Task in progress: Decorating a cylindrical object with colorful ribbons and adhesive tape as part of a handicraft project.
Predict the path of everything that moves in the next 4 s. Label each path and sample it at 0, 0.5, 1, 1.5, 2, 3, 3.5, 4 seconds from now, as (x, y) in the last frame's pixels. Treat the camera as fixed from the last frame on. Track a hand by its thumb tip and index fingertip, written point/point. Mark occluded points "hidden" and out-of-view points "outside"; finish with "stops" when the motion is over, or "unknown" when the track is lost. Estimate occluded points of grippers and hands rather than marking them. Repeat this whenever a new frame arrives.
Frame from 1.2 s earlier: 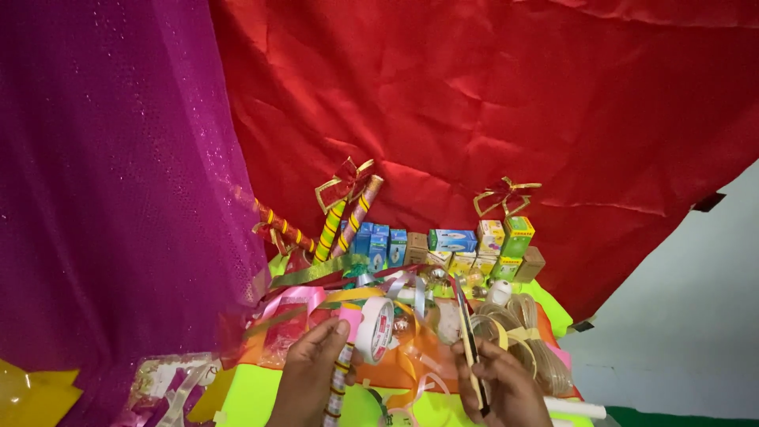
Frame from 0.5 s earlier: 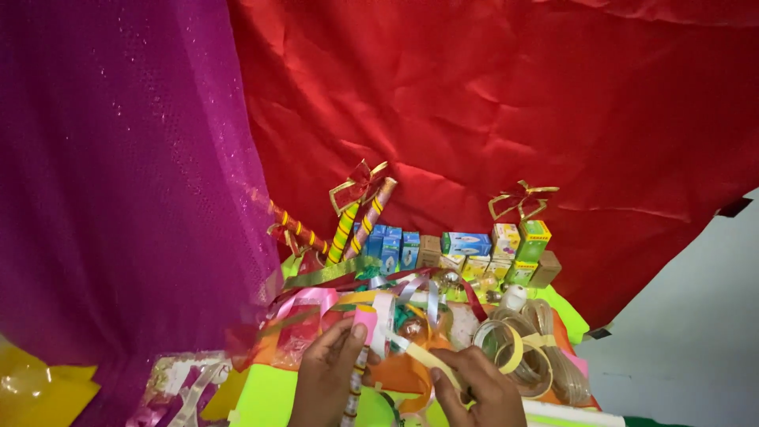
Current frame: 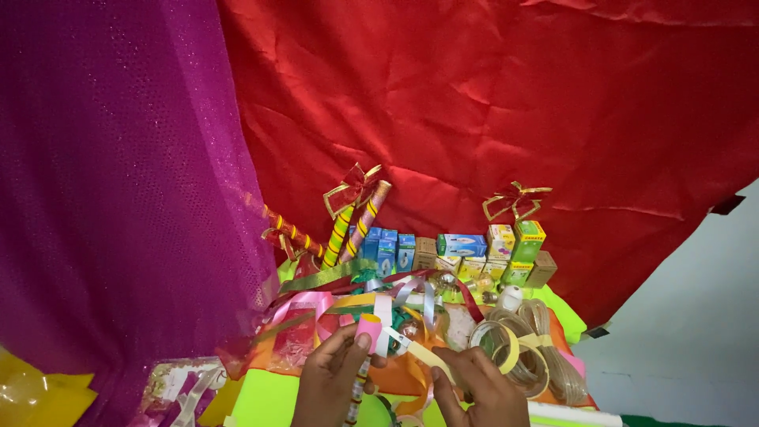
ribbon-wrapped tube with pink tip: (361, 372) (375, 372) (374, 369) (383, 374) stops
white tape roll: (383, 324) (395, 328) (389, 324) (396, 325) (399, 324) (395, 322) (397, 325) (400, 327)
cream utility knife: (429, 359) (433, 357) (428, 362) (428, 373) (425, 375) (429, 367) stops
left hand: (367, 337)/(376, 330) (388, 349)/(388, 340) (385, 347)/(388, 344) (396, 357)/(399, 350) (397, 358)/(402, 348) (391, 352)/(393, 348) (390, 350)/(395, 347) (390, 346)/(395, 347)
right hand: (433, 369)/(434, 349) (436, 363)/(435, 348) (425, 368)/(428, 332) (441, 380)/(415, 333) (426, 381)/(410, 343) (428, 376)/(434, 346) stops

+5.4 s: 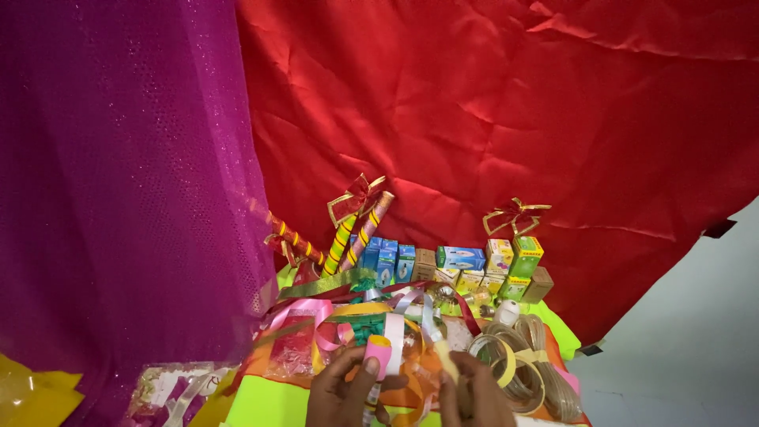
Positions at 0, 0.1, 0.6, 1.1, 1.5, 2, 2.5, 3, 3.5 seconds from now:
ribbon-wrapped tube with pink tip: (372, 381) (367, 382) (375, 392) (386, 392) (393, 397) (377, 388) stops
white tape roll: (394, 342) (388, 339) (397, 358) (408, 359) (419, 366) (442, 371) (441, 377) (440, 377) hidden
cream utility knife: (448, 363) (461, 355) (470, 389) (464, 397) (459, 403) (451, 412) (451, 412) (451, 412) hidden
small piece of white tape: hidden hidden hidden hidden hidden hidden hidden (463, 349) (423, 354)
left hand: (377, 356)/(384, 354) (372, 353)/(378, 352) (378, 355)/(380, 349) (397, 351)/(396, 348) (402, 367)/(413, 376) (384, 352)/(395, 352) (382, 348)/(394, 370) stops
right hand: (438, 378)/(451, 356) (459, 368)/(467, 358) (471, 406)/(472, 393) (439, 367)/(432, 356) (419, 378)/(430, 348) (447, 374)/(445, 359) (452, 365)/(453, 357) (468, 356)/(467, 346) (444, 384)/(419, 364)

